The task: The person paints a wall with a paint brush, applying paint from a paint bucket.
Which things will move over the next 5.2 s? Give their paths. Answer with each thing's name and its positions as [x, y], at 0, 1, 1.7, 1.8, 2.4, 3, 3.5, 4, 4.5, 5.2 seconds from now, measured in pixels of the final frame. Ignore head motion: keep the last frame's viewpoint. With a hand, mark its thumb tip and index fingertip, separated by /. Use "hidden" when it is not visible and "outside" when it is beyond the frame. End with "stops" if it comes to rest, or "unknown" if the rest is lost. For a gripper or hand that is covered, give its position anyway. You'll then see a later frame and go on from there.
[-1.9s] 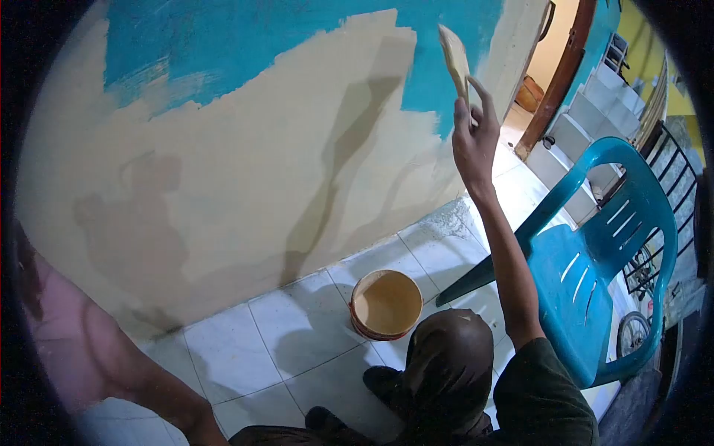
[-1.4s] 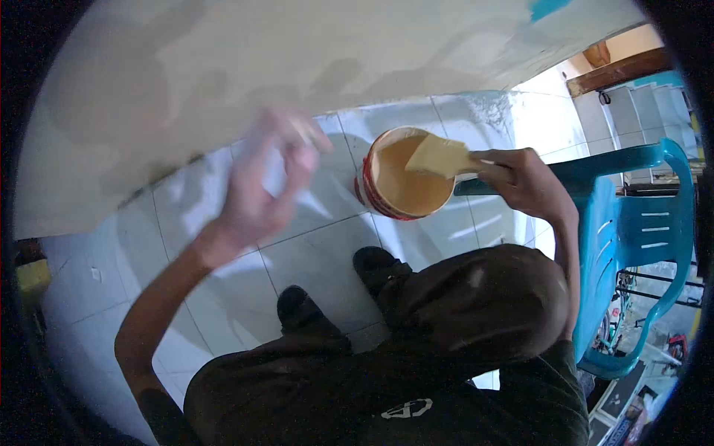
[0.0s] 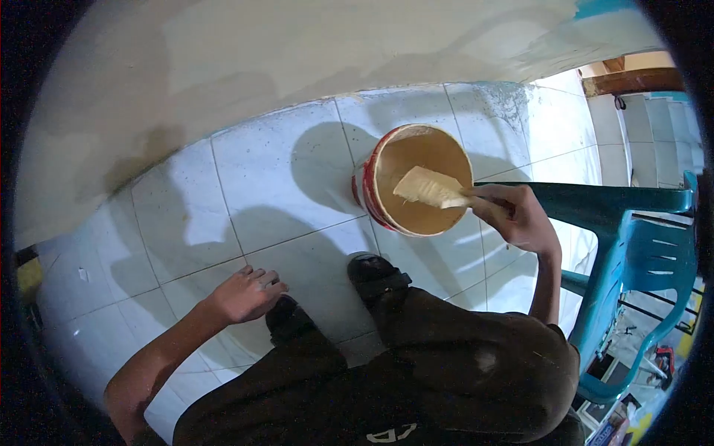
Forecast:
paint brush: [443, 192] [443, 208] [441, 206] [438, 207] [568, 136] [631, 75] [618, 27] [621, 28] [620, 43] [614, 36]
cigarette: [266, 287] hidden [217, 269] [217, 267] [227, 268] [253, 263] [245, 265] [244, 268] [242, 265] [269, 250]
left hand: [274, 301]/[281, 288] [219, 313]/[220, 308] [219, 275]/[220, 271] [219, 271]/[221, 268] [227, 268]/[227, 267] [255, 273]/[258, 266] [243, 272]/[246, 268] [245, 276]/[248, 269] [243, 273]/[248, 264] [165, 298]/[183, 272]
right hand: [476, 212]/[470, 200] [470, 228]/[459, 244] [457, 237]/[448, 255] [455, 236]/[447, 258] [564, 178]/[543, 167] [625, 96]/[609, 82] [611, 51]/[599, 53] [615, 50]/[604, 50] [616, 66]/[605, 68] [610, 59]/[596, 64]

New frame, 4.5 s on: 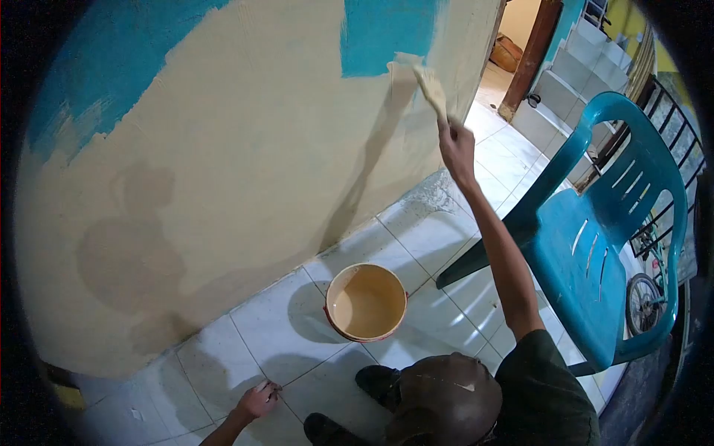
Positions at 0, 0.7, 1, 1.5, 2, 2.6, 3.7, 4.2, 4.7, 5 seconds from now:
paint brush: [434, 95] [429, 93] [413, 171] [459, 149] [472, 134] [469, 22] [452, 66] [435, 94] [467, 38] [445, 57]
cigarette: [273, 391] [287, 376] [294, 369] [306, 355] [269, 265] hidden hidden hidden hidden hidden
left hand: [275, 396]/[278, 391] [218, 405]/[228, 390] [257, 397]/[269, 392] [309, 359]/[310, 354] [286, 275]/[301, 266] unknown
right hand: [441, 120]/[441, 127] [437, 117]/[435, 130] [420, 189]/[421, 192] [467, 169]/[460, 171] [479, 159]/[481, 154] [480, 58]/[483, 32] [469, 81]/[458, 70] [443, 128]/[439, 95] [484, 64]/[476, 48] [454, 93]/[453, 65]

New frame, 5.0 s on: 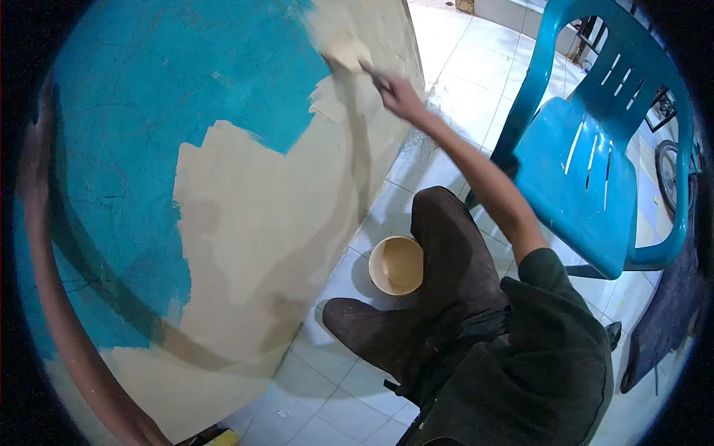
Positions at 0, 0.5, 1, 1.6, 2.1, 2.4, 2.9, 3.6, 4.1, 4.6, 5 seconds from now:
paint brush: [355, 58] [389, 86] [391, 102] [410, 31] [414, 135] [393, 82] [396, 87] [408, 260] [402, 271] stops
right hand: [383, 87]/[366, 64] [408, 94]/[394, 80] [408, 119]/[396, 105] [414, 53]/[405, 36] [422, 145]/[414, 134] [412, 92]/[401, 82] [415, 103]/[405, 91] [437, 251]/[421, 246] [407, 270]/[404, 263] stops

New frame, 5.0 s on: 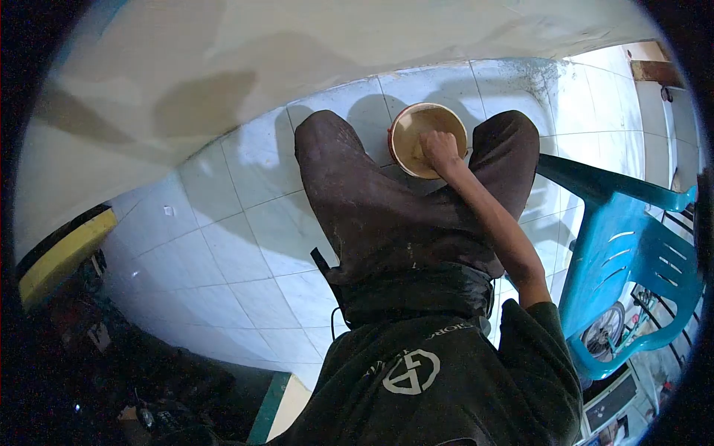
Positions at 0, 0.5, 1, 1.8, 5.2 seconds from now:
left hand: [114, 36]/[113, 11] [100, 42]/[111, 9] unknown
right hand: [425, 150]/[426, 143] [425, 149]/[429, 145] [444, 155]/[451, 150] [442, 155]/[446, 153] unknown

